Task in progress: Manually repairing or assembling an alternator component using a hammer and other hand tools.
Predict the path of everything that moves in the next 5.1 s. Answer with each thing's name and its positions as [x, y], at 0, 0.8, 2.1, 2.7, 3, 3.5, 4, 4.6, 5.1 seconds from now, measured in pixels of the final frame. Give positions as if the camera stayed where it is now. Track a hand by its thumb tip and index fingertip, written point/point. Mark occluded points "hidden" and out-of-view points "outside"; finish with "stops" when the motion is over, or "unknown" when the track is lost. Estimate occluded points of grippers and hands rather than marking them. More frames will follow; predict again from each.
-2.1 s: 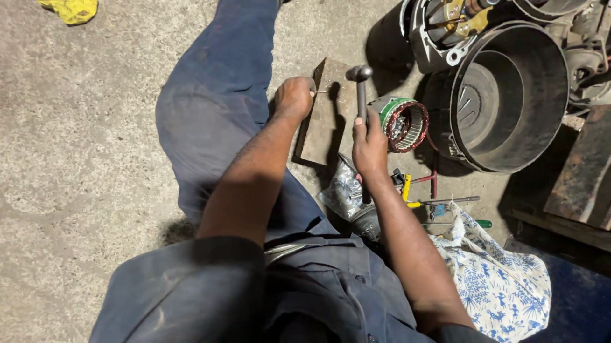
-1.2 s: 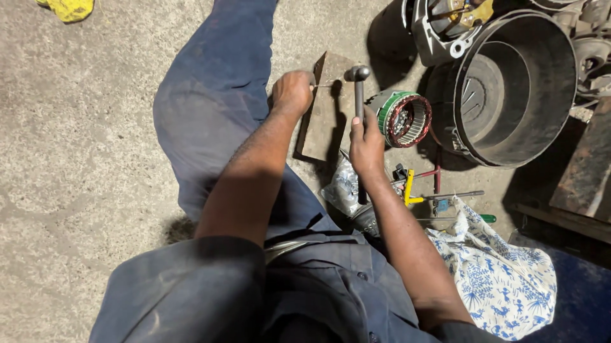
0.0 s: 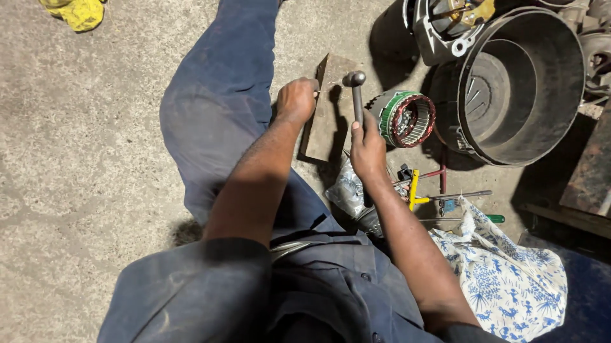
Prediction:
left hand: [307, 90]/[313, 89] [320, 95]/[317, 94] [313, 96]/[313, 91] [316, 95]/[315, 89] [314, 94]/[312, 91] [316, 90]/[313, 86] [315, 90]/[310, 88] [317, 88]/[309, 85] [310, 87]/[306, 83]

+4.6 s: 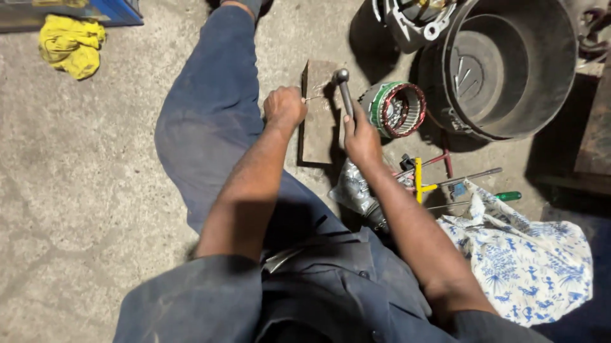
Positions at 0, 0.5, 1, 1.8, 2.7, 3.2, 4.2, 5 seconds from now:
ball-peen hammer: [348, 106] [345, 114] [343, 108] [339, 115] [348, 112] [344, 117] [357, 117] [347, 111]
left hand: [305, 99]/[297, 98] [299, 99]/[294, 96] [292, 91]/[292, 93] [305, 105]/[297, 102] [300, 100]/[301, 96] [295, 97]/[298, 97] stops
right hand: [345, 119]/[352, 102] [345, 120]/[351, 103] [344, 121]/[349, 103] [341, 123]/[346, 106] [346, 122]/[354, 105] [341, 126]/[348, 109] [353, 127]/[361, 111] [344, 124]/[352, 104]

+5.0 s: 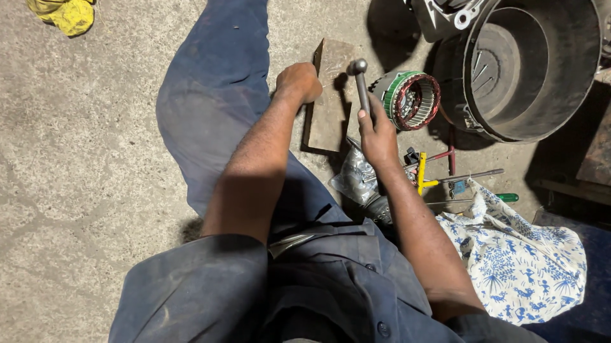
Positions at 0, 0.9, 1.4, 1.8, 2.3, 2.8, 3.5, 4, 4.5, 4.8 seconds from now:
ball-peen hammer: [364, 100] [352, 104] [372, 104] [358, 100] [346, 105] [350, 102] [388, 146] [378, 172] [407, 160] [407, 160]
thin metal pin: hidden [319, 91] [324, 84] [317, 84] [319, 81] [317, 83] [327, 82] [332, 66] [381, 127] [378, 124]
left hand: [308, 85]/[308, 81] [306, 86]/[303, 81] [299, 84]/[301, 80] [304, 83]/[305, 80] [304, 79]/[307, 77] [304, 83]/[305, 83] [313, 88]/[310, 81] [337, 98]/[336, 90] [387, 113]/[382, 108] [380, 110]/[378, 114]
right hand: [360, 113]/[370, 93] [351, 115]/[357, 98] [365, 113]/[371, 97] [354, 112]/[364, 92] [345, 115]/[352, 95] [348, 113]/[355, 93] [388, 153]/[393, 138] [382, 156]/[384, 147] [384, 134]/[383, 131] [386, 134]/[384, 132]

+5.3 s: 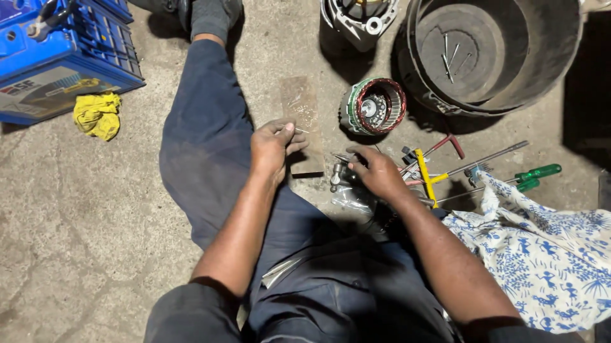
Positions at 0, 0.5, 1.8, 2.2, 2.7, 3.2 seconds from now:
thin metal pin: [300, 131] [291, 123] [278, 111] [329, 119] [466, 178] [465, 169]
silver alternator housing with green-banded stator: [373, 108] [373, 108] [361, 146] [426, 143] [468, 216] [452, 203]
left hand: [290, 123]/[294, 121] [281, 115]/[287, 120] [261, 97]/[274, 101] [304, 95]/[326, 100] [447, 142]/[461, 151] [463, 156]/[467, 158]
right hand: [349, 164]/[349, 148] [366, 138]/[378, 125] [360, 149]/[354, 141] [482, 157]/[440, 136] [517, 208]/[474, 175] [505, 213]/[470, 188]

